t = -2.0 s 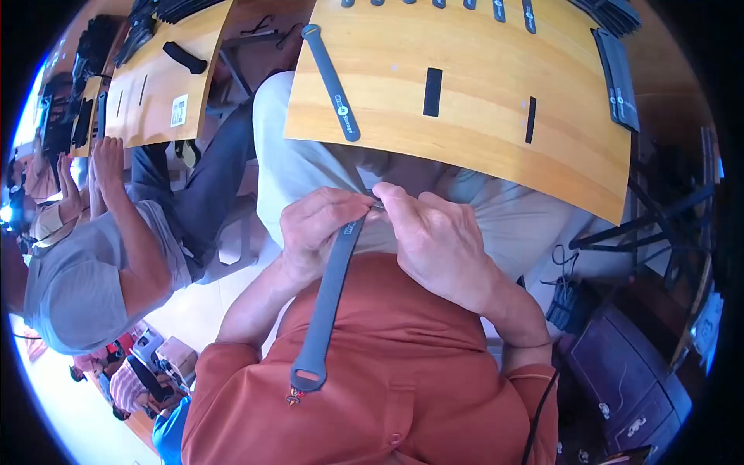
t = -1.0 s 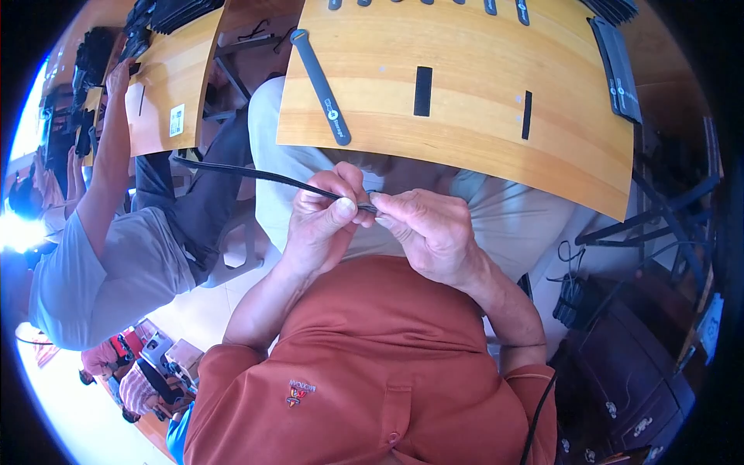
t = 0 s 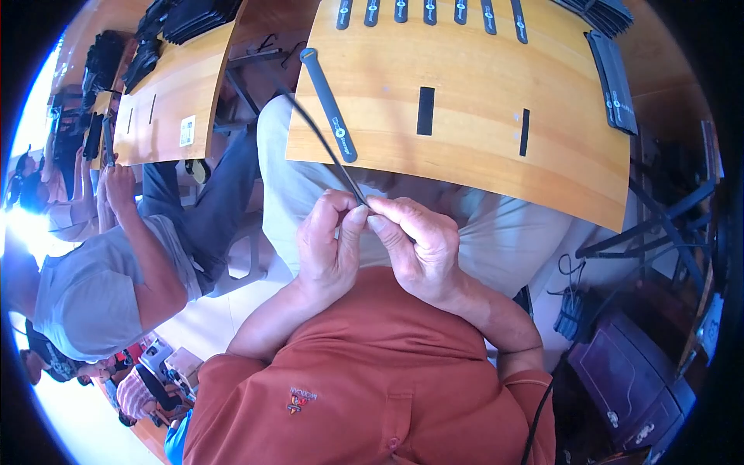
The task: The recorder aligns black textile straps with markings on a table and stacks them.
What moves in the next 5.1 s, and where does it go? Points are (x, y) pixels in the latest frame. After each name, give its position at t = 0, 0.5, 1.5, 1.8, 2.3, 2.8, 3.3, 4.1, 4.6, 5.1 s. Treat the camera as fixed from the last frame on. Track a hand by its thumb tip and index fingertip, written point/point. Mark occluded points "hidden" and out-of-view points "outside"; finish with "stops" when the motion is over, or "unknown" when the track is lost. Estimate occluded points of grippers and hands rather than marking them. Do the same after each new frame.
black textile strap with logo: (323, 142) (328, 146) (408, 308) (278, 302) (310, 279) (354, 263) (376, 261) (386, 255) (417, 280) (461, 211)
black textile strap with logo: (323, 142) (328, 146) (551, 142) (631, 89) (579, 89) (561, 52) stops
small clear-handled screwdriver: hidden hidden hidden hidden hidden hidden (580, 108) (595, 106) stops
left hand: (362, 209)/(354, 208) (362, 234)/(358, 234) (305, 394)/(298, 384) (235, 368)/(244, 357) (255, 352)/(262, 343) (293, 342)/(291, 333) (319, 329)/(310, 322) (337, 320)/(327, 317) (393, 299)/(380, 304) (417, 235)/(422, 226)
right hand: (374, 218)/(369, 197) (387, 234)/(372, 225) (575, 96)/(567, 103) (677, 112)/(674, 111) (581, 136)/(582, 131) (558, 99)/(561, 96) (580, 117)/(580, 102) (593, 136)/(598, 127) (417, 277)/(418, 236) (491, 207)/(489, 188)

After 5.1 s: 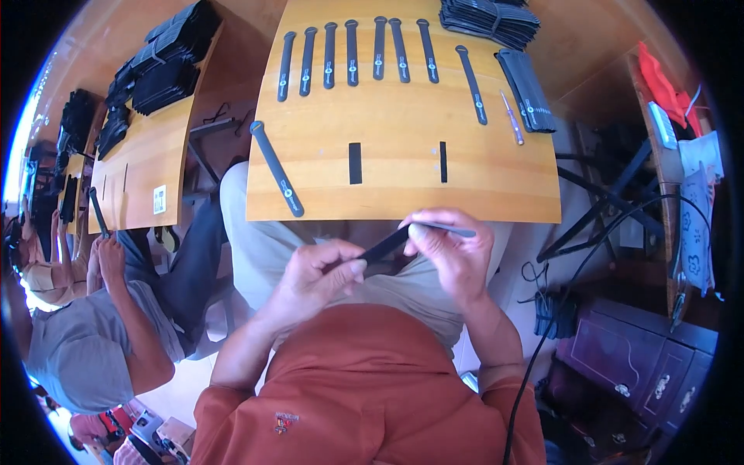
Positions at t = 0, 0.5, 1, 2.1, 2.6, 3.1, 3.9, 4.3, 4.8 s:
black textile strap with logo: (393, 241) (403, 224) (404, 198) (398, 150) stops
left hand: (361, 268)/(365, 261) (330, 237)/(334, 220) (342, 202)/(341, 190) (340, 149)/(341, 150) (341, 151)/(340, 150) (343, 151)/(340, 152) (341, 153)/(337, 150) (340, 153)/(337, 150) (340, 150)/(343, 146)
right hand: (414, 231)/(411, 216) (461, 228)/(447, 213) (446, 201)/(444, 193) (458, 151)/(457, 145) stops

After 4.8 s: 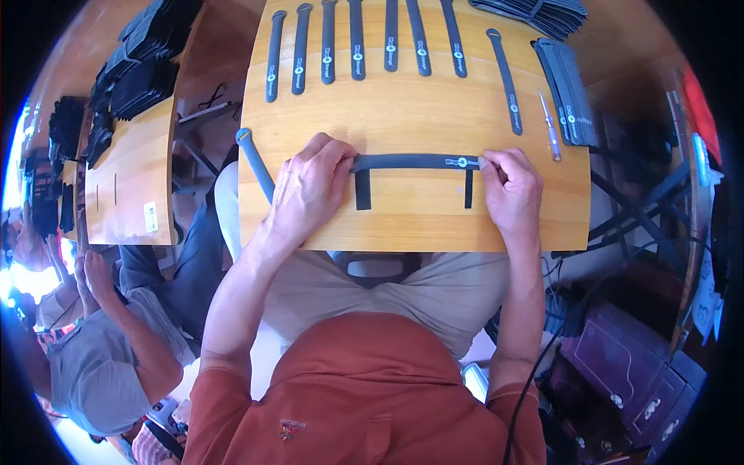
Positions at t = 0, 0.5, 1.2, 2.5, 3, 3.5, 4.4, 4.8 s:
black textile strap with logo: (264, 181) (264, 181) (264, 181) (264, 181) (264, 181) (275, 235) (398, 217) (412, 181)
left hand: (345, 161)/(349, 155) (360, 162)/(346, 155) (361, 159)/(346, 152) (319, 194)/(301, 156) (274, 249)/(268, 237) (284, 261)/(302, 252) (329, 220)/(335, 208) (339, 180)/(341, 173)
right hand: (486, 161)/(488, 156) (485, 159)/(486, 157) (406, 200)/(424, 159) (443, 189)/(465, 151) (327, 262)/(323, 225) (318, 277)/(306, 263) (470, 220)/(468, 205) (489, 188)/(486, 177)

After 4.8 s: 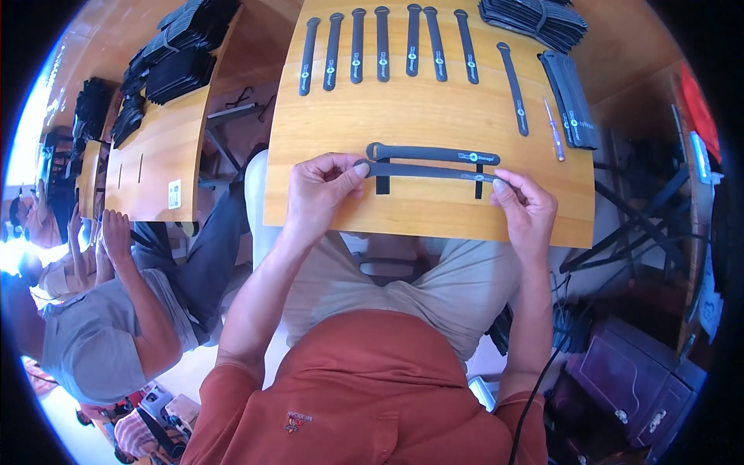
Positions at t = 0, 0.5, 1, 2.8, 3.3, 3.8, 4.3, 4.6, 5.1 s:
black textile strap with logo: (428, 172) (431, 154) (431, 147) (437, 133) (439, 132) (438, 132) (430, 134) stops

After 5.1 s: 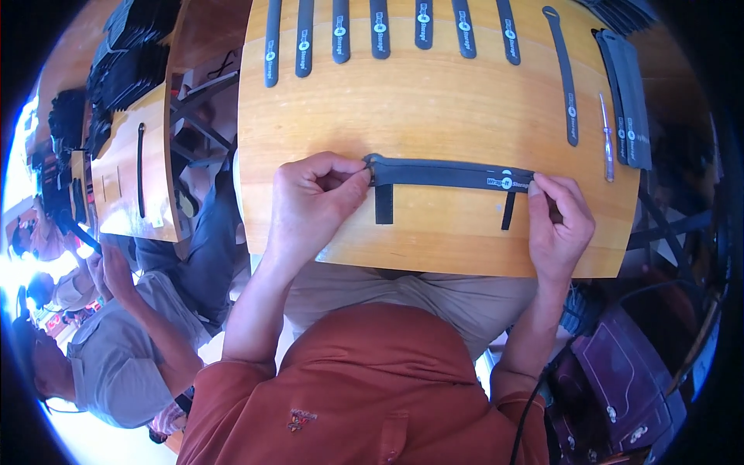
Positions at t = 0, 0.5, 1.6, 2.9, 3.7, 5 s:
black textile strap with logo: (566, 73) (566, 73) (566, 73) (566, 73) (566, 73) (561, 193)
left hand: (364, 176)/(365, 173) (361, 175)/(360, 173) (365, 163)/(363, 159) (412, 218)/(403, 159) (380, 214)/(369, 156) (374, 217)/(363, 163)
right hand: (536, 185)/(537, 176) (532, 187)/(532, 177) (444, 210)/(462, 166) (425, 199)/(447, 154) (477, 204)/(502, 162) (533, 266)/(549, 246)

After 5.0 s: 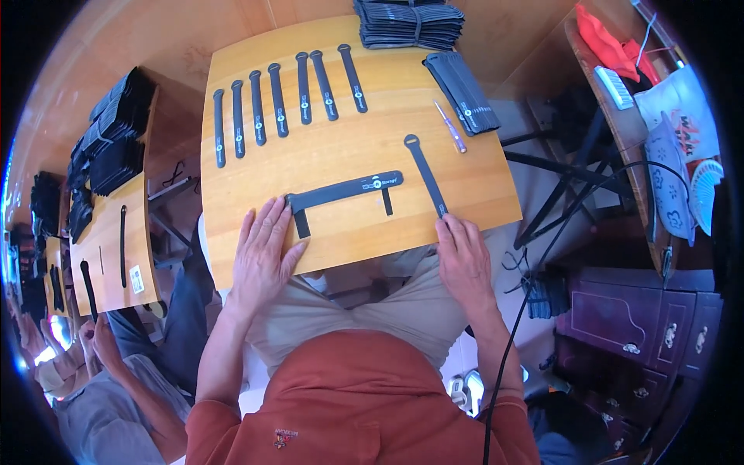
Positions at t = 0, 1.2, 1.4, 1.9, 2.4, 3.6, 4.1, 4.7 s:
black textile strap with logo: (428, 178) (340, 335) (333, 321) (297, 285) (308, 256) (336, 198) stops
left hand: (302, 242)/(287, 207) (349, 315)/(316, 280) (334, 349)/(334, 309) (279, 316)/(274, 297) (283, 275)/(279, 270) (287, 217)/(292, 212) (287, 219)/(287, 221) (288, 220)/(289, 219)
right hand: (442, 246)/(442, 221) (416, 321)/(413, 305) (401, 297)/(398, 285) (381, 307)/(373, 291) (390, 251)/(382, 240) (406, 188)/(402, 181) (407, 189)/(407, 180) (410, 187)/(409, 178)

